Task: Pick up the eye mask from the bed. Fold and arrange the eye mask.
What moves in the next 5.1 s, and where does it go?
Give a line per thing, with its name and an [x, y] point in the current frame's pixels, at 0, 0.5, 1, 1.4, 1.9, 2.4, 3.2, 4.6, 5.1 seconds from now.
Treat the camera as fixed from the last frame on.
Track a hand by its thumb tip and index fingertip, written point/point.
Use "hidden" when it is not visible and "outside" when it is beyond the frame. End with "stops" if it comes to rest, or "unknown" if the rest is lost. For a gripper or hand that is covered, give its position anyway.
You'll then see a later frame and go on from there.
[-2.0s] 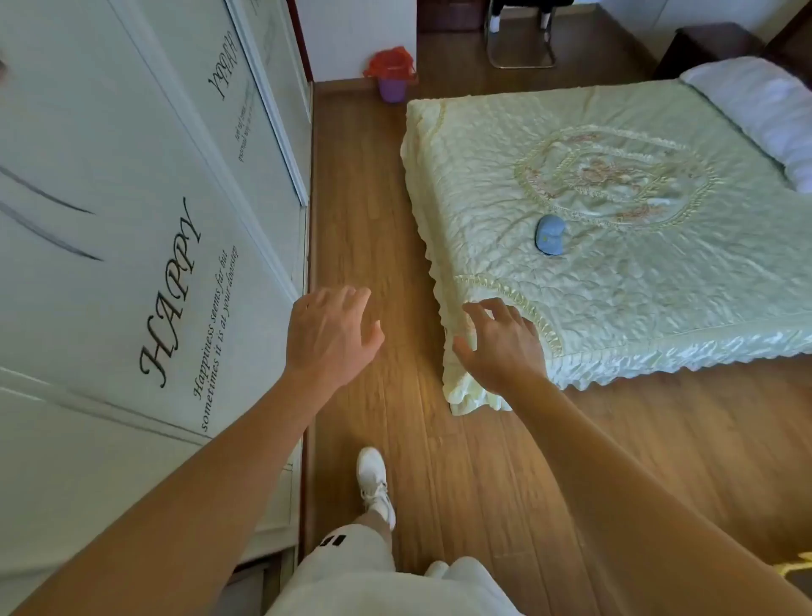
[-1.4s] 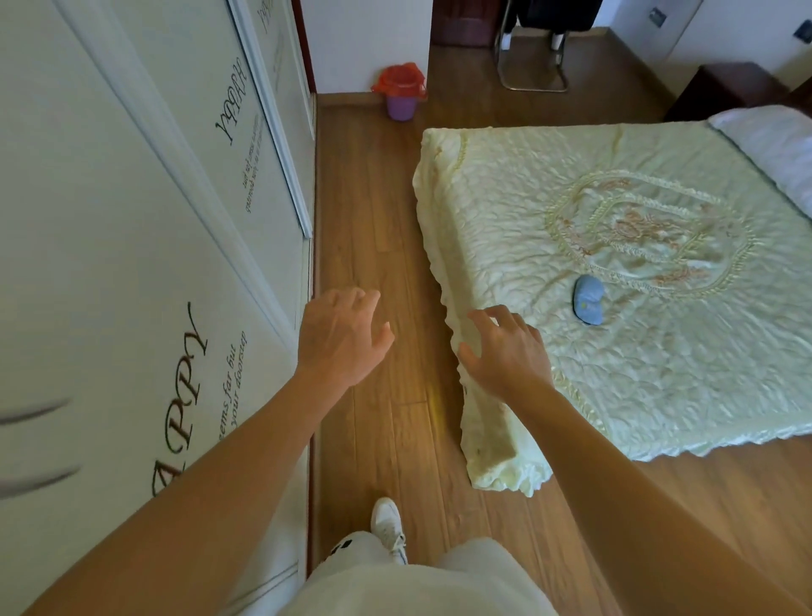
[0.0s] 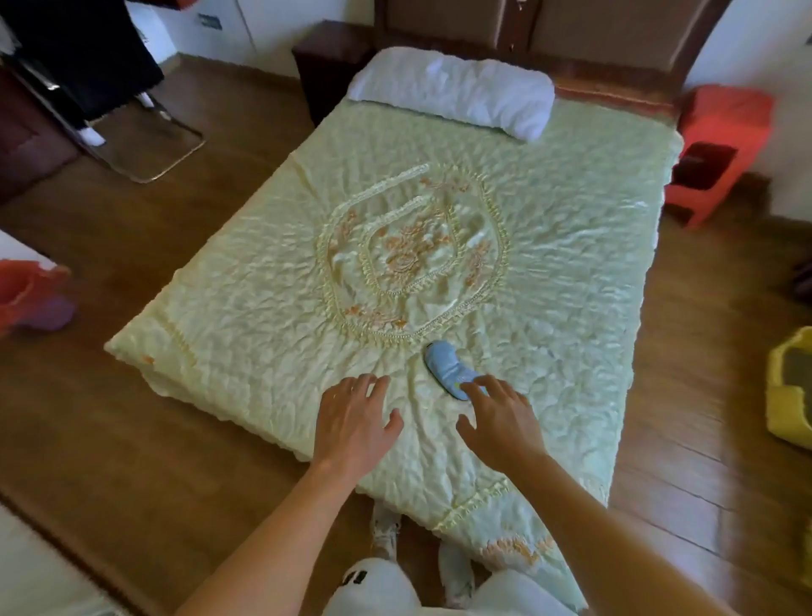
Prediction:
light blue eye mask: [450, 370] [450, 370] [450, 370] [450, 372] [466, 371] [494, 343] [514, 375] [477, 363] [441, 363]
left hand: [397, 408]/[384, 378] [412, 362]/[413, 344] [426, 386]/[439, 368] [436, 382]/[454, 370] [453, 374]/[454, 370] [499, 348]/[501, 340] [517, 390]/[514, 388] [482, 356]/[488, 355] [447, 356]/[451, 356]
right hand: [457, 417]/[462, 386] [465, 379]/[480, 360] [454, 412]/[465, 390] [461, 401]/[464, 381] [477, 375]/[475, 374] [502, 325]/[501, 314] [525, 352]/[529, 332] [520, 365]/[529, 344] [466, 375]/[461, 371]

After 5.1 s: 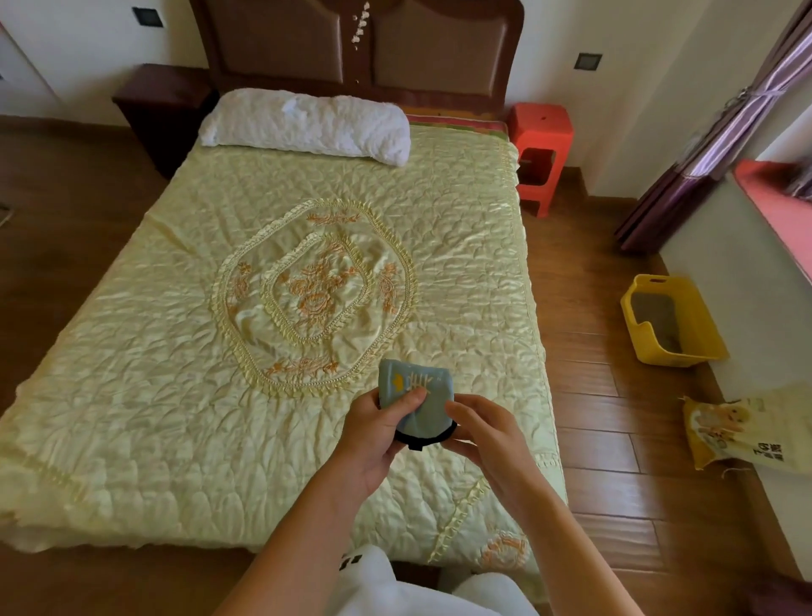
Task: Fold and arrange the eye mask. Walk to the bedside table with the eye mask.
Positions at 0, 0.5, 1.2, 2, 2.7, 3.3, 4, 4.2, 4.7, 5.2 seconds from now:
light blue eye mask: [417, 401] [358, 473] outside outside outside outside outside outside outside outside
left hand: [423, 394]/[424, 391] [361, 464]/[357, 452] outside outside outside outside outside outside outside outside
right hand: [446, 406]/[438, 403] [390, 457]/[377, 457] outside outside outside outside outside outside outside outside

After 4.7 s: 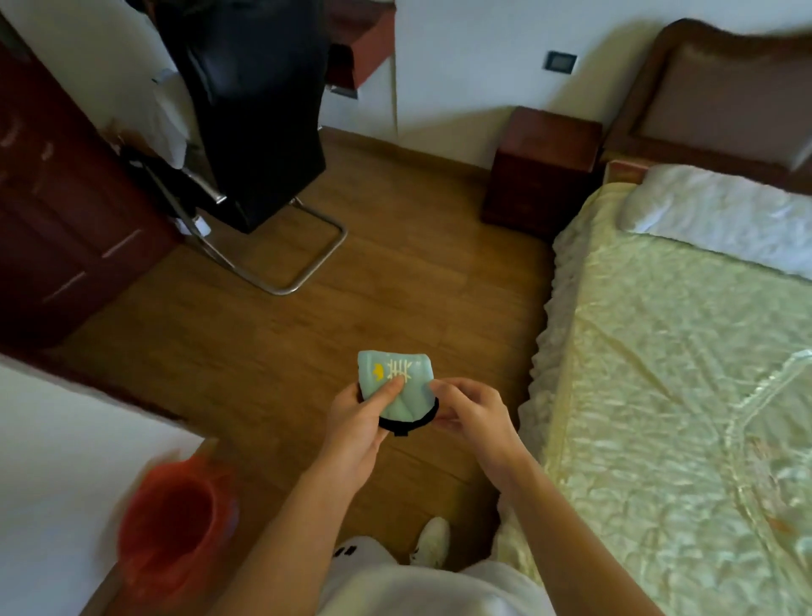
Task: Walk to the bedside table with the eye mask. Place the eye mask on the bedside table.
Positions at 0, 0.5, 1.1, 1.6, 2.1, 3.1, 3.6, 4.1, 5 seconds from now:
light blue eye mask: [397, 390] [464, 279] [492, 149] [521, 114] [575, 65] [573, 15] [570, 29] [560, 83] [549, 129]
left hand: [402, 383]/[398, 376] [471, 274]/[467, 274] [497, 145]/[493, 149] [524, 110]/[519, 116] [577, 61]/[573, 62] [574, 13]/[573, 14] [571, 25]/[568, 29] [562, 79]/[558, 84] [549, 128]/[539, 126]
right hand: [429, 384]/[423, 388] [493, 279]/[482, 290] [514, 143]/[506, 161] [544, 103]/[534, 124] [599, 51]/[585, 74] [592, 5]/[586, 18] [583, 28]/[581, 34] [579, 92]/[580, 95] [561, 154]/[567, 150]

